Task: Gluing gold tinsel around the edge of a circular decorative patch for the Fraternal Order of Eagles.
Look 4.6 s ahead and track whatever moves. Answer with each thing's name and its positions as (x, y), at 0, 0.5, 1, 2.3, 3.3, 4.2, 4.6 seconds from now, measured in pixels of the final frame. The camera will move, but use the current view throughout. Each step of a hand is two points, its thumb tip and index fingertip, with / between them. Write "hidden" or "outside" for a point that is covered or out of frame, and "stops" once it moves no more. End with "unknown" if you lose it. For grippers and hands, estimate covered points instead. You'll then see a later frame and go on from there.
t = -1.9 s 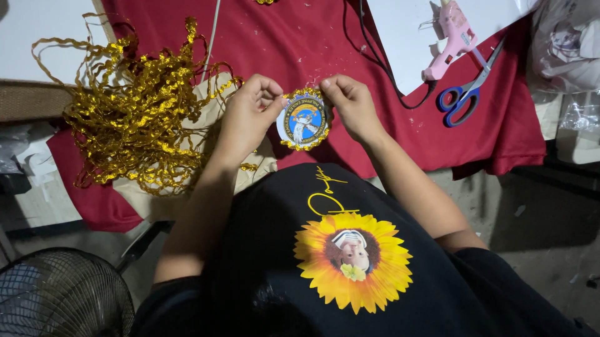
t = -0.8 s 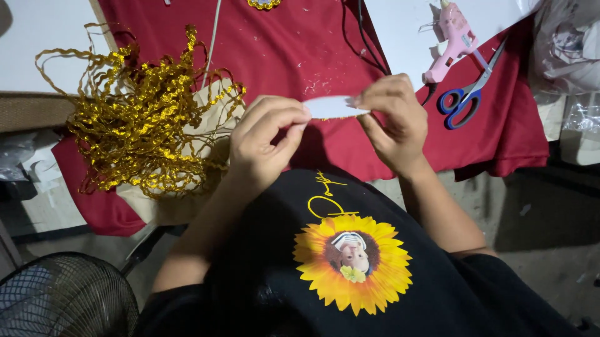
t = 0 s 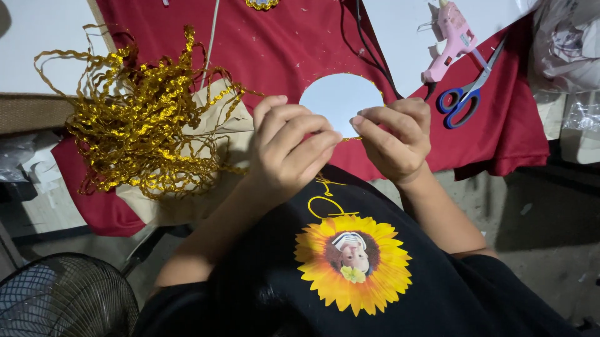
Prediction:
round eagle patch with gold trim: (341, 106) (333, 114) (361, 96) (333, 113) (325, 84) (326, 81) (331, 80)
left hand: (330, 142)/(334, 136) (332, 162)/(330, 164) (313, 164)/(310, 170) (303, 130)/(301, 129) (302, 105)/(291, 88) (307, 104)/(305, 95) (286, 94)/(292, 91)
right hand: (357, 117)/(356, 120) (351, 133)/(352, 138) (376, 115)/(374, 127) (435, 88)/(432, 91) (395, 79)/(393, 90) (346, 98)/(340, 103) (352, 94)/(347, 98)

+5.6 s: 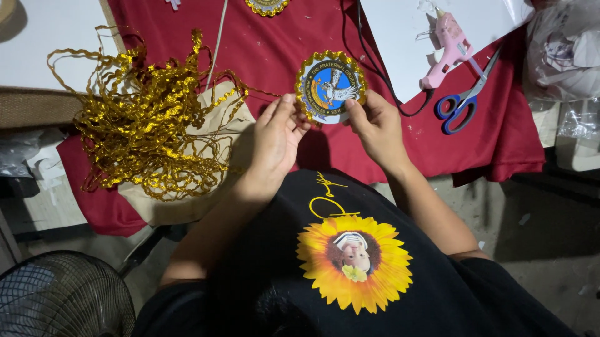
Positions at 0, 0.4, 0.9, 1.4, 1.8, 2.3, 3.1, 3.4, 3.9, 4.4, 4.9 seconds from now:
round eagle patch with gold trim: (330, 87) (335, 86) (336, 86) (337, 86) (330, 85) (308, 62) (317, 61) (308, 55) (304, 69) (299, 111) (293, 101)
left hand: (287, 96)/(292, 97) (270, 97)/(274, 103) (271, 99)/(271, 97) (272, 98)/(272, 92) (294, 100)/(296, 95) (278, 85)/(277, 83) (290, 88)/(288, 86) (282, 85)/(279, 83) (271, 75)/(271, 70) (294, 90)/(294, 75) (299, 78)/(290, 73)
right hand: (349, 103)/(346, 108) (355, 98)/(349, 102) (357, 98)/(350, 101) (357, 98)/(351, 102) (351, 99)/(349, 107) (358, 92)/(352, 93) (344, 90)/(339, 92) (322, 108)/(315, 112) (317, 124)/(316, 119) (308, 109)/(309, 107) (303, 114)/(295, 114)

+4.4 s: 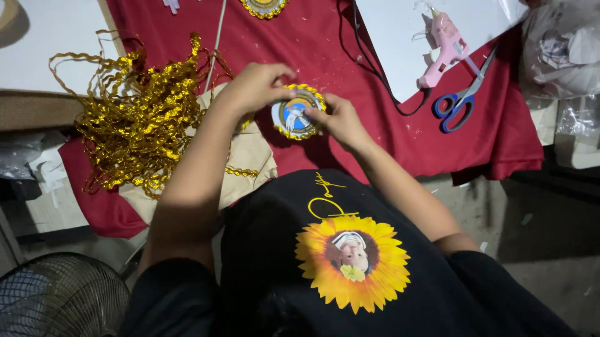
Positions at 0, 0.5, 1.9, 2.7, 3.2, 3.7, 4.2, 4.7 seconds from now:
round eagle patch with gold trim: (299, 112) (293, 103) (278, 97) stops
left hand: (294, 92)/(294, 77) (299, 81)/(290, 76) (290, 98)/(287, 93) (291, 93)/(288, 88) (287, 109)/(288, 103) stops
right hand: (308, 111)/(309, 109) (303, 117)/(295, 116) (312, 114)/(315, 98) (341, 110)/(340, 95) (321, 99)/(333, 72) (307, 106)/(302, 82) (327, 93)/(336, 67) (339, 116)/(347, 89)

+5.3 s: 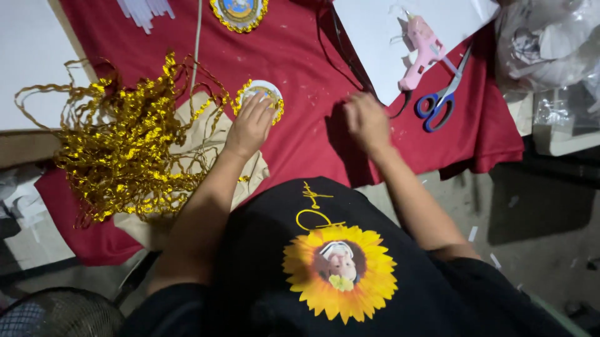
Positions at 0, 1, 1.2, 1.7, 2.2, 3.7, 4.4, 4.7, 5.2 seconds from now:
pink hot glue gun: (424, 49) (433, 23) (441, 14) (294, 61) (280, 55) (308, 67) (308, 63) stops
right hand: (348, 106)/(350, 98) (430, 51)/(448, 33) (431, 33)/(443, 22) (314, 80)/(301, 53) (294, 71)/(291, 56) (320, 80)/(317, 70) (319, 76)/(314, 67) (317, 74)/(317, 67) (316, 72)/(312, 65)

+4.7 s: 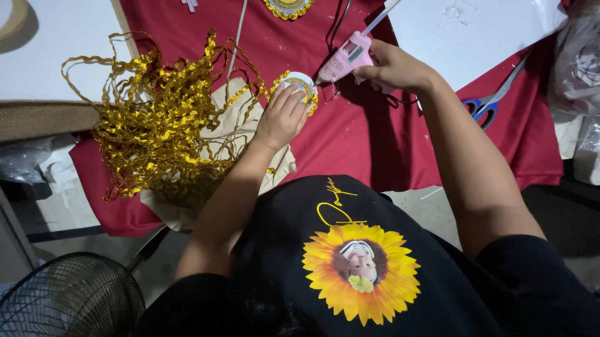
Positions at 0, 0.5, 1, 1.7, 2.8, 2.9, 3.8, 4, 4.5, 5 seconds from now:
pink hot glue gun: (350, 58) (348, 56) (347, 56) (472, 36) (464, 46) stops
left hand: (306, 110)/(303, 104) (305, 110)/(303, 104) (305, 110)/(303, 104) (303, 104)/(301, 100) (307, 80)/(301, 79) stops
right hand: (357, 72)/(356, 65) (356, 70)/(353, 62) (354, 69)/(352, 58) (467, 45)/(460, 48) (320, 113)/(317, 95) (320, 113)/(316, 95) (326, 105)/(318, 92) (326, 104)/(320, 90) (324, 105)/(317, 91) (322, 105)/(314, 86)

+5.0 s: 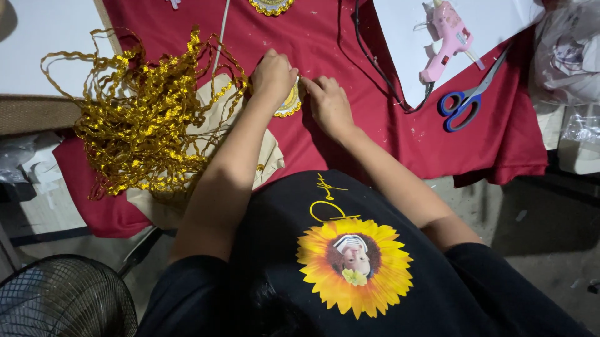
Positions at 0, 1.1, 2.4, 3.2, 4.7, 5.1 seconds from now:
left hand: (296, 71)/(287, 69) (296, 71)/(287, 69) (292, 72)/(287, 72) (290, 71)/(286, 71) (289, 71)/(286, 72) (291, 86)/(288, 83)
right hand: (311, 97)/(303, 79) (313, 96)/(302, 79) (322, 87)/(321, 85) (315, 85)/(309, 84) (312, 96)/(300, 80) (379, 72)/(374, 77)

